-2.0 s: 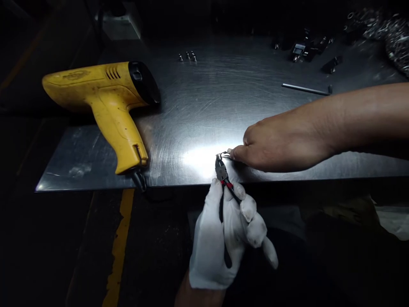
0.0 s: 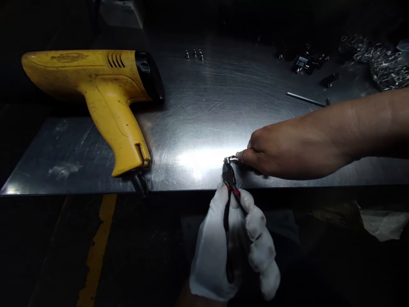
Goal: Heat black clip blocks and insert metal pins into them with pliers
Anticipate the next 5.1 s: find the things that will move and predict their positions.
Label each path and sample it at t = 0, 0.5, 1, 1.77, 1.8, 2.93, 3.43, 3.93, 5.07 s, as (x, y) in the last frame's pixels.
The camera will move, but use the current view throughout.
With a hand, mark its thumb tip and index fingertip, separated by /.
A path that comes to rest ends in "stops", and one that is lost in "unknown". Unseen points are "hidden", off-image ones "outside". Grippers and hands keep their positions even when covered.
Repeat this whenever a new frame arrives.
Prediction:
black pliers with red collars: (232, 188) (231, 189) (228, 188) (225, 192) (225, 192) (231, 194) (236, 190) (236, 192) (210, 203)
cream-handled pliers: hidden (245, 157) (246, 157) (240, 155) (240, 155) (244, 137) (270, 145) (266, 151) (270, 171)
small metal pin: (227, 160) (227, 160) (226, 160) (224, 165) (224, 165) (232, 165) (243, 164) (241, 165) (203, 174)
left hand: (227, 188)/(250, 209) (229, 190)/(248, 208) (226, 195)/(241, 216) (218, 192)/(233, 209) (218, 192)/(232, 210) (221, 191)/(244, 213) (247, 202)/(246, 203) (240, 199)/(233, 206) (216, 203)/(230, 207)

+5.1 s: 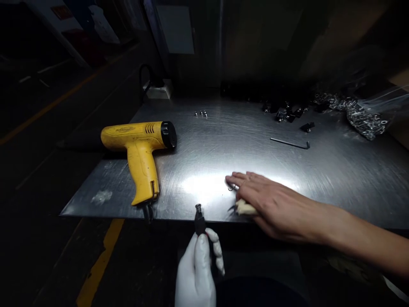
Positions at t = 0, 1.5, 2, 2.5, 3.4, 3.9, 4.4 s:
black pliers with red collars: (201, 234) (184, 107) (193, 109) (216, 95) (298, 136) (266, 153) (255, 168)
cream-handled pliers: (247, 208) hidden hidden (312, 162) (325, 160) stops
small metal pin: (198, 206) (201, 108) (203, 113) hidden hidden hidden hidden
black clip block: hidden hidden hidden hidden (312, 114) (302, 129) (300, 151)
left hand: (204, 234)/(219, 240) (190, 115)/(171, 116) (190, 101)/(182, 107) (214, 97)/(206, 93) (313, 147)/(301, 157) (272, 167)/(266, 167) (260, 181)/(253, 184)

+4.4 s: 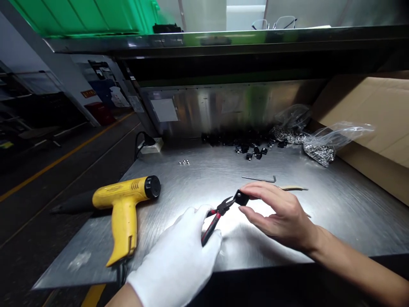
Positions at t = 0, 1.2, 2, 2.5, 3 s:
black pliers with red collars: (217, 214) (219, 232) (231, 240) (235, 235) (237, 244)
black clip block: (242, 198) (232, 218) (242, 218) (245, 221) (244, 230)
left hand: (218, 228)/(218, 229) (214, 253)/(212, 266) (240, 245)/(241, 291) (244, 256)/(244, 272) (248, 263)/(244, 282)
right hand: (246, 207)/(241, 191) (237, 227)/(236, 219) (247, 229)/(247, 221) (250, 227)/(243, 216) (248, 234)/(243, 225)

